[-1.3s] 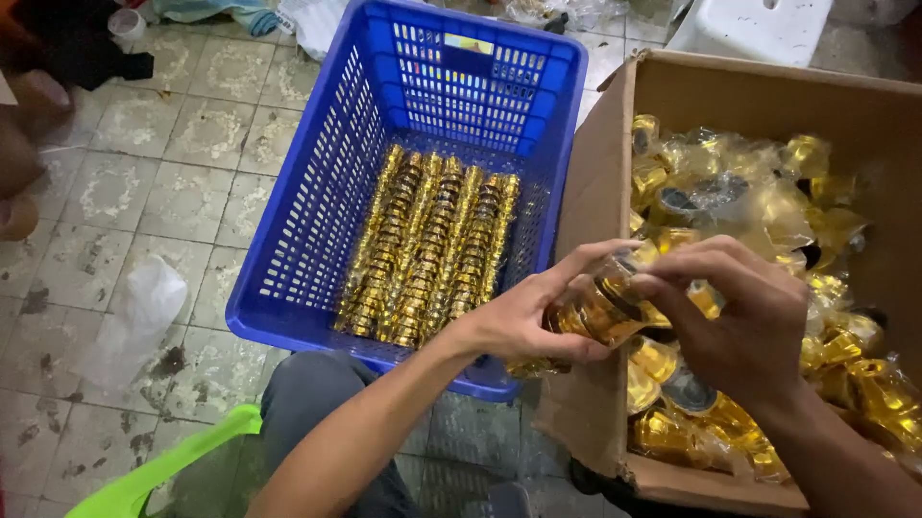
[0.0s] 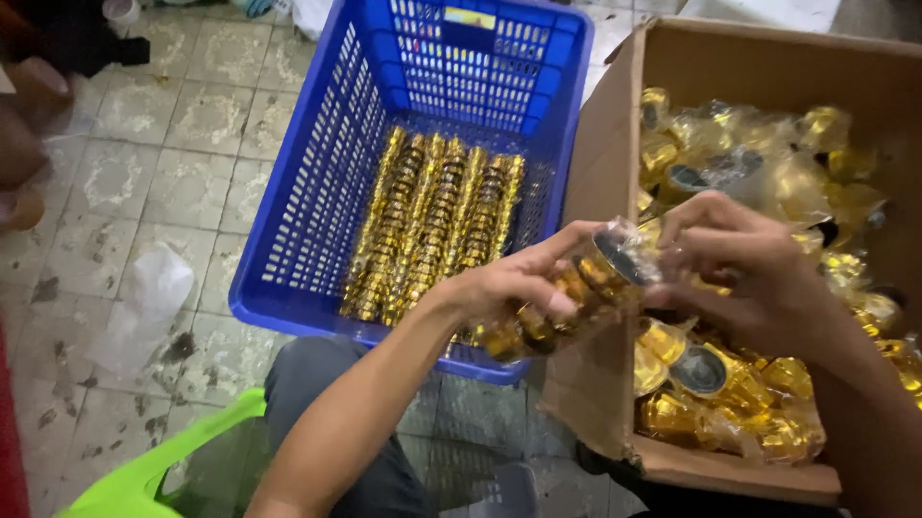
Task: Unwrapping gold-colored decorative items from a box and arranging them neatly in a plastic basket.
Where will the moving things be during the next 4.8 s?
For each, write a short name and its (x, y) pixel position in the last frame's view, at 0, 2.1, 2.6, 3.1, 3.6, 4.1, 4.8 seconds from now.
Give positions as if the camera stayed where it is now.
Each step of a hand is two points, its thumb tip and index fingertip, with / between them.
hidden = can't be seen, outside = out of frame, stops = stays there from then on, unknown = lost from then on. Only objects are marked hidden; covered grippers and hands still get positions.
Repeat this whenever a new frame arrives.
wrapped stack of gold cups: (573, 292) (419, 119) stops
left hand: (572, 313)/(625, 237) (420, 142)/(448, 116) (448, 144)/(456, 126) (467, 188)/(467, 179) (473, 202)/(514, 168) (508, 253)/(530, 238) (530, 247)/(536, 228)

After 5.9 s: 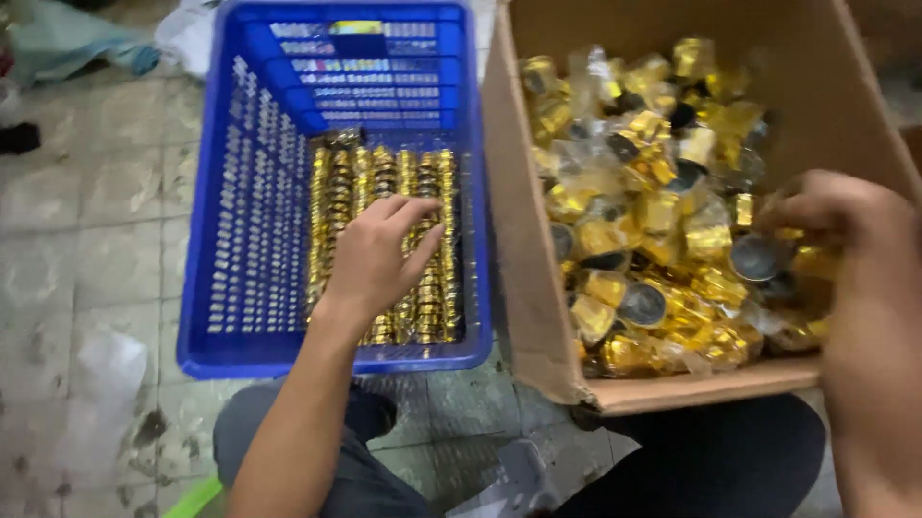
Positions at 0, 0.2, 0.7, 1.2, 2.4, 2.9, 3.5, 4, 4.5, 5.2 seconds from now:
gold cup with clear plastic sleeve: hidden hidden (534, 242) (401, 185) (395, 174) (430, 188) (369, 166) (404, 177) (427, 187) (469, 208)
gold cup with brown interior: hidden hidden (531, 194) (464, 205) (463, 175) (498, 204) (561, 133) (607, 100) (564, 120) (563, 126)
left hand: (442, 227)/(440, 207) (443, 229)/(443, 211) (568, 219)/(526, 101) (434, 184)/(423, 152) (414, 163)/(404, 153) (450, 180)/(444, 172) (378, 139)/(381, 147) (386, 147)/(408, 150) (409, 163)/(425, 167) (458, 196)/(474, 191)
right hand: (759, 230)/(783, 239) (732, 149)/(717, 148) (571, 138)/(534, 104) (513, 169)/(536, 192) (564, 169)/(535, 185) (523, 232)/(523, 169) (554, 161)/(592, 116) (611, 140)/(649, 93) (560, 155)/(581, 142) (549, 161)/(580, 159)

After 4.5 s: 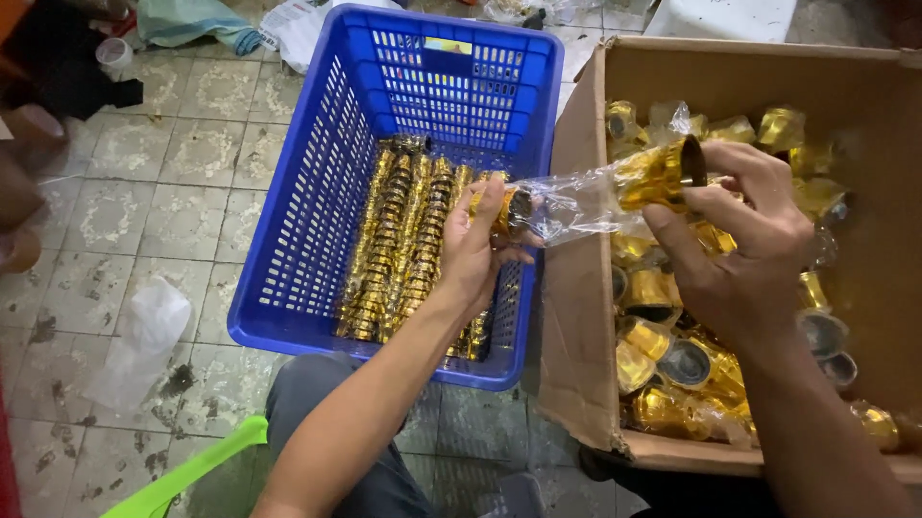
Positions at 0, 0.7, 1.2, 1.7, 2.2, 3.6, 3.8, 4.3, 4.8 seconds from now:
gold cup with clear plastic sleeve: (507, 210) (542, 237) (555, 259) (550, 275) (542, 269) (538, 245) (538, 246) (540, 265) (543, 285)
gold cup with brown interior: (663, 173) (660, 178) (622, 209) (569, 243) (549, 249) (551, 227) (552, 226) (553, 230) (562, 221)
left hand: (498, 185)/(507, 191) (537, 224)/(547, 221) (588, 295)/(578, 241) (595, 286)/(584, 234) (579, 281)/(558, 218) (572, 254)/(550, 191) (566, 251)/(544, 190) (579, 255)/(549, 196) (558, 250)/(567, 235)
right hand: (651, 205)/(675, 196) (639, 208)/(670, 211) (591, 305)/(630, 227) (572, 287)/(581, 268) (600, 282)/(578, 246) (571, 266)/(587, 244) (574, 263)/(581, 248) (560, 263)/(571, 248) (571, 260)/(577, 251)

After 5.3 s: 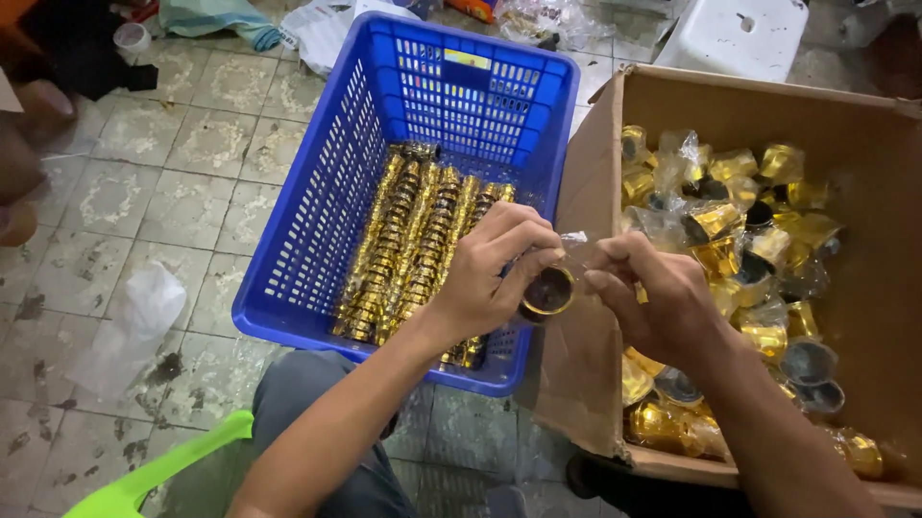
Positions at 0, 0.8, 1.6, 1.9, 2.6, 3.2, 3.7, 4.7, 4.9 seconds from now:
gold cup with clear plastic sleeve: (543, 299) (538, 307) (553, 312) (516, 271) (502, 261) (515, 246) (520, 245) (539, 242) (539, 248)
gold cup with brown interior: (547, 289) (550, 291) (578, 298) (537, 251) (518, 239) (530, 228) (535, 229) (554, 236) (554, 241)
gold cup with dark interior: hidden hidden hidden hidden hidden hidden hidden (673, 187) (646, 215)
left hand: (557, 249)/(562, 248) (573, 339)/(574, 283) (594, 342)/(597, 266) (564, 291)/(554, 224) (548, 272)/(533, 211) (558, 257)/(539, 199) (559, 259)/(544, 199) (553, 254)/(553, 206) (562, 256)/(554, 208)
right hand: (588, 278)/(596, 266) (608, 272)/(629, 273) (726, 252)/(713, 242) (738, 238)/(764, 229) (881, 229)/(892, 223) (832, 258)/(858, 245) (731, 268)/(738, 268) (690, 214)/(675, 217) (668, 229)/(680, 271)

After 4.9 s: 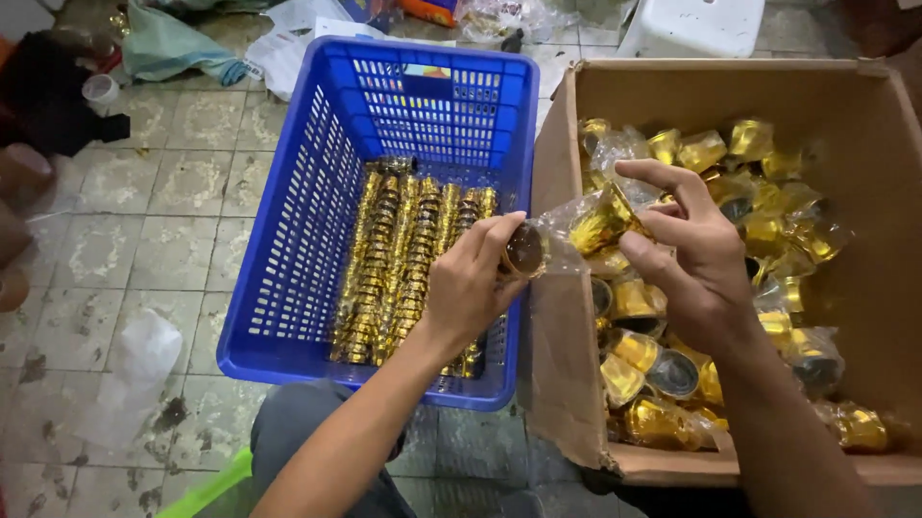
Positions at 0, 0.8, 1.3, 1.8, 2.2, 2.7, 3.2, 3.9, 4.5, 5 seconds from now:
gold cup with clear plastic sleeve: (510, 259) (511, 265) (535, 284) (537, 291) (529, 287) (515, 281) (498, 265) (496, 262) (506, 260) (510, 262)
gold cup with brown interior: (524, 250) (522, 258) (545, 275) (546, 279) (542, 278) (523, 272) (505, 254) (503, 252) (517, 254) (520, 257)
gold cup with dark interior: (604, 220) (557, 257) (576, 240) (563, 234) (559, 266) (534, 257) (512, 239) (511, 238) (530, 250) (532, 252)
gold cup with dark interior: hidden hidden hidden hidden hidden hidden hidden (721, 186) (665, 171) (584, 212)
left hand: (536, 264)/(518, 218) (559, 288)/(528, 227) (559, 305)/(547, 242) (568, 304)/(548, 238) (569, 311)/(558, 246) (562, 305)/(550, 246) (548, 278)/(522, 225) stops
right hand: (626, 234)/(646, 273) (554, 306)/(565, 262) (570, 267)/(598, 271) (570, 257)/(565, 251) (596, 256)/(610, 255) (890, 111)/(837, 149) (705, 190)/(741, 184) (705, 193)/(713, 202) (673, 202)/(678, 202) (581, 245)/(585, 249)

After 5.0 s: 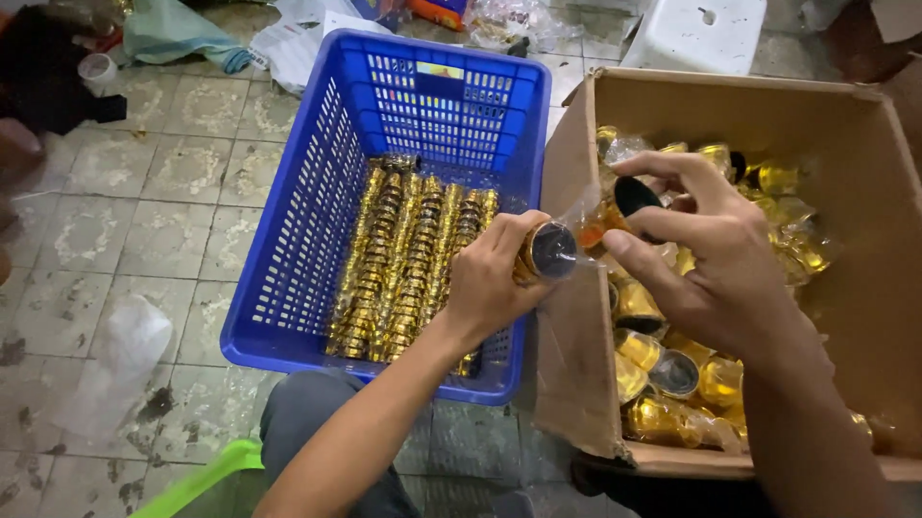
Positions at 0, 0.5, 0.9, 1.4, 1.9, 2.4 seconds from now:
gold cup with clear plastic sleeve: (529, 259) (538, 278) (521, 313) (520, 291) (523, 283) (538, 290)
gold cup with brown interior: (539, 255) (547, 268) (539, 295) (529, 271) (536, 276) (551, 278)
gold cup with dark interior: (550, 250) (557, 258) (554, 275) (539, 252) (549, 269) (565, 267)
gold cup with dark interior: (614, 210) (571, 247) (571, 252) (551, 234) (566, 263) (578, 258)
gold cup with dark interior: hidden hidden hidden (709, 229) (681, 227) (606, 245)
left hand: (565, 270)/(544, 221) (580, 308)/(581, 237) (547, 278)/(578, 239) (556, 270)/(558, 227) (564, 292)/(558, 238) (580, 301)/(566, 240)
right hand: (611, 241)/(612, 246) (595, 252)/(608, 243) (653, 187)/(660, 188) (700, 242)/(703, 222) (717, 203)/(714, 201) (664, 238)/(660, 195)

